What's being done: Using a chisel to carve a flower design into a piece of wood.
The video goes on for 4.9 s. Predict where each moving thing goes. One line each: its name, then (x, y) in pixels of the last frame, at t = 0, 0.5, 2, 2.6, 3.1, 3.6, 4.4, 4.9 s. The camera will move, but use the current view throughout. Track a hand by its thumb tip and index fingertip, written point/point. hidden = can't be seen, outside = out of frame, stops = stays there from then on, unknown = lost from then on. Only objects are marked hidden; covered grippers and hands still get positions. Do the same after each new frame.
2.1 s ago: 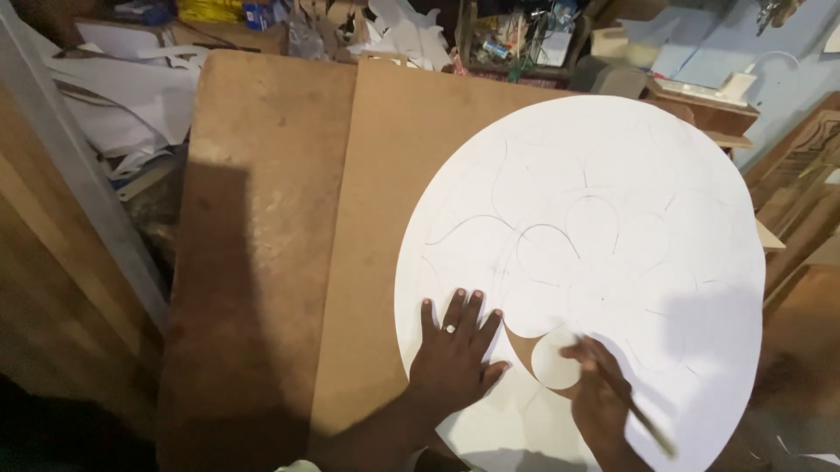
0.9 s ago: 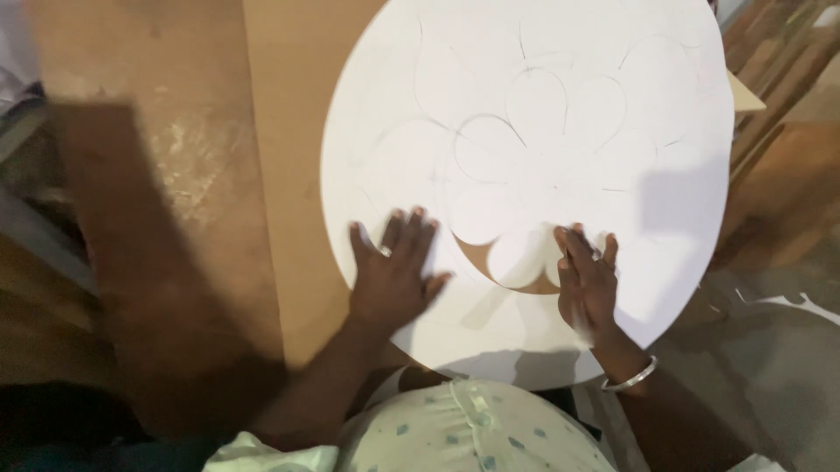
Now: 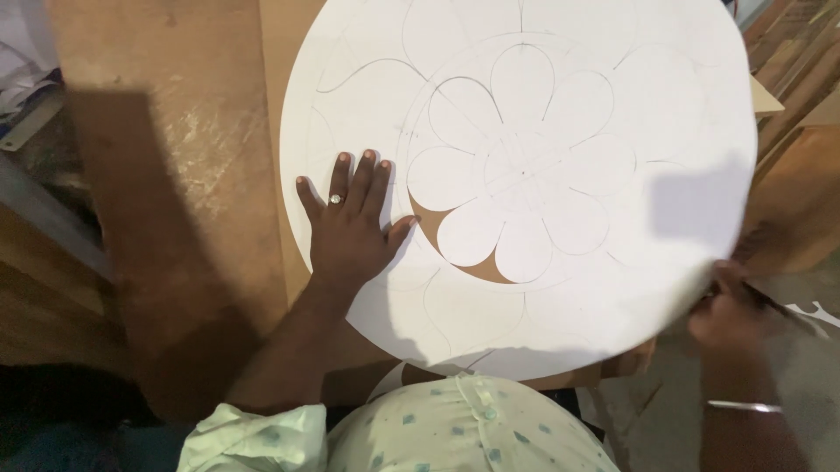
round white sheet with flower design: (524, 172) (523, 169) (507, 130) (525, 167) (530, 166) (532, 176) (539, 170) (539, 170)
flat metal chisel blade: (772, 304) (781, 287) (567, 316) (593, 300) (606, 298) (596, 225) (547, 92) (546, 92)
left hand: (412, 217)/(382, 165) (412, 214)/(382, 165) (409, 206)/(372, 161) (419, 217)/(392, 168) (422, 210)/(402, 157) (429, 197)/(411, 145) (449, 224)/(429, 180) (447, 218)/(426, 174)
right hand: (695, 277)/(699, 276) (739, 265)/(755, 268) (565, 303)/(575, 277) (566, 283)/(561, 272) (560, 285)/(559, 279) (555, 220)/(542, 224) (495, 93)/(489, 101) (497, 92)/(488, 105)

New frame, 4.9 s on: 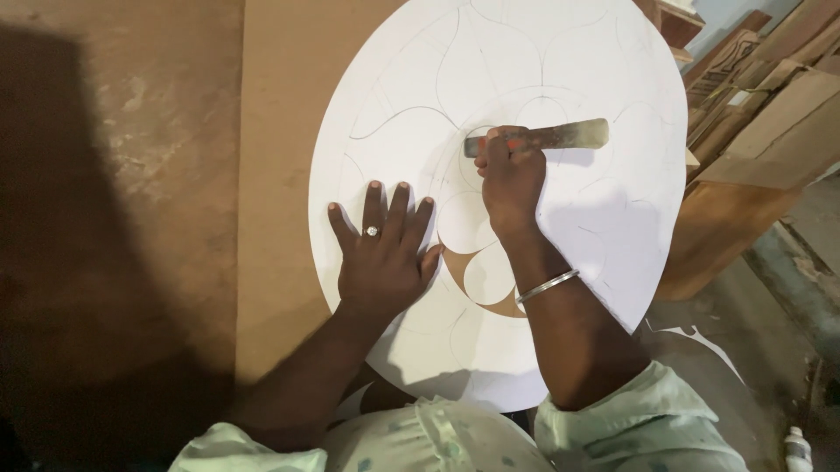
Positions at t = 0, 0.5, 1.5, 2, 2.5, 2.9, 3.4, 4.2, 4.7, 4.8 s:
right hand: (493, 133)/(482, 143) (493, 132)/(483, 137) (485, 134)/(476, 141) (484, 135)/(476, 138) (485, 136)/(475, 142) (483, 138)/(477, 141) (483, 140)/(475, 144) (482, 142)/(475, 146) stops

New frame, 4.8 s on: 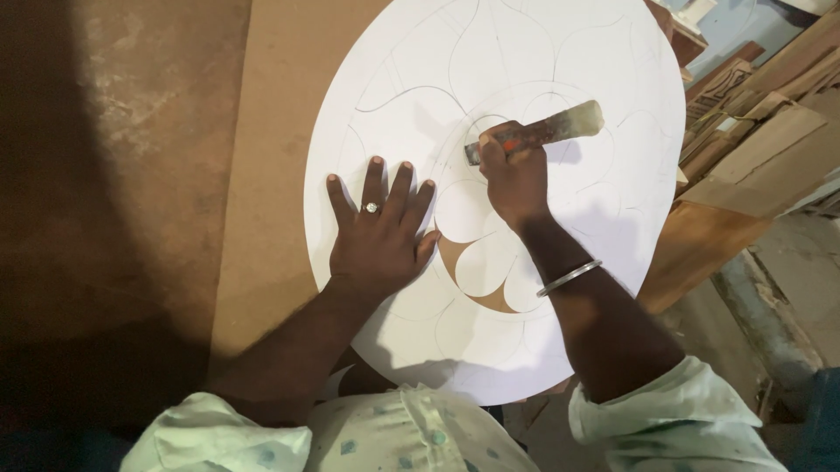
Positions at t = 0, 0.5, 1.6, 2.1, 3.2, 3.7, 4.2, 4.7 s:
flat metal chisel blade: (534, 135) (533, 135) (534, 141) (533, 145) (535, 151) (536, 152) (578, 180) (468, 270)
right hand: (490, 142)/(483, 146) (489, 146)/(484, 150) (490, 155)/(488, 161) (489, 160)/(491, 167) (497, 171)/(501, 179) (502, 177)/(504, 181) (539, 173)/(527, 167) (478, 243)/(488, 212)

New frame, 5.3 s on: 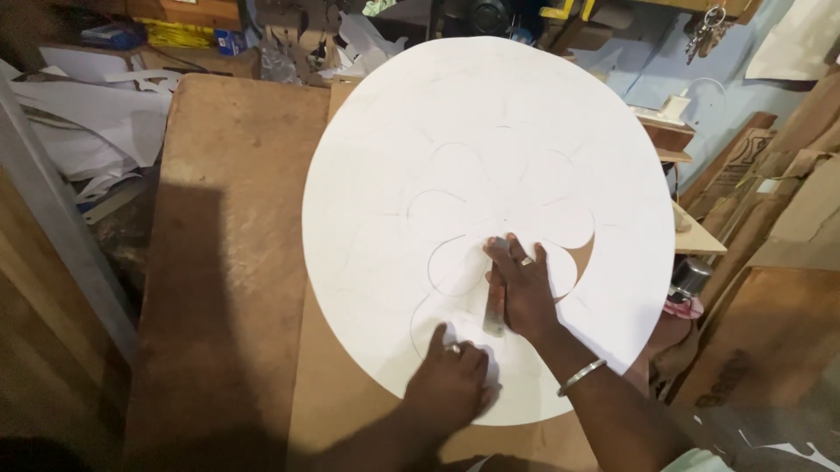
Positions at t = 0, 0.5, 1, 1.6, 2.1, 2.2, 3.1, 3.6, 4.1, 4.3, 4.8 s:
left hand: (490, 389)/(478, 361) (455, 335)/(472, 297) (471, 344)/(477, 297) (474, 323)/(484, 280) (474, 304)/(480, 269) (473, 303)/(480, 269) (464, 310)/(479, 272) stops

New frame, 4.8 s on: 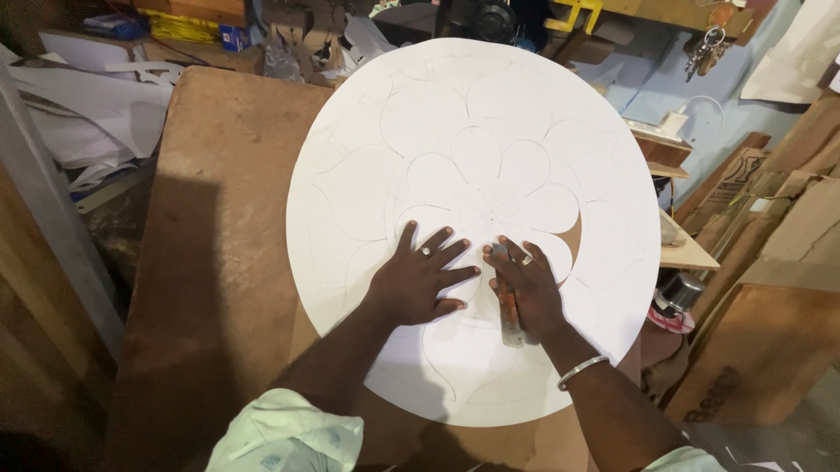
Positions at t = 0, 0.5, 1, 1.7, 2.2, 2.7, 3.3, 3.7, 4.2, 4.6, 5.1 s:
flat metal chisel blade: (507, 298) (506, 297) (506, 298) (543, 305) (558, 287) (538, 274) stops
right hand: (493, 279)/(486, 257) (493, 279)/(486, 258) (494, 279)/(486, 258) (517, 275)/(510, 252) (536, 271)/(515, 262) (504, 278)/(498, 286) (504, 273)/(497, 279) stops

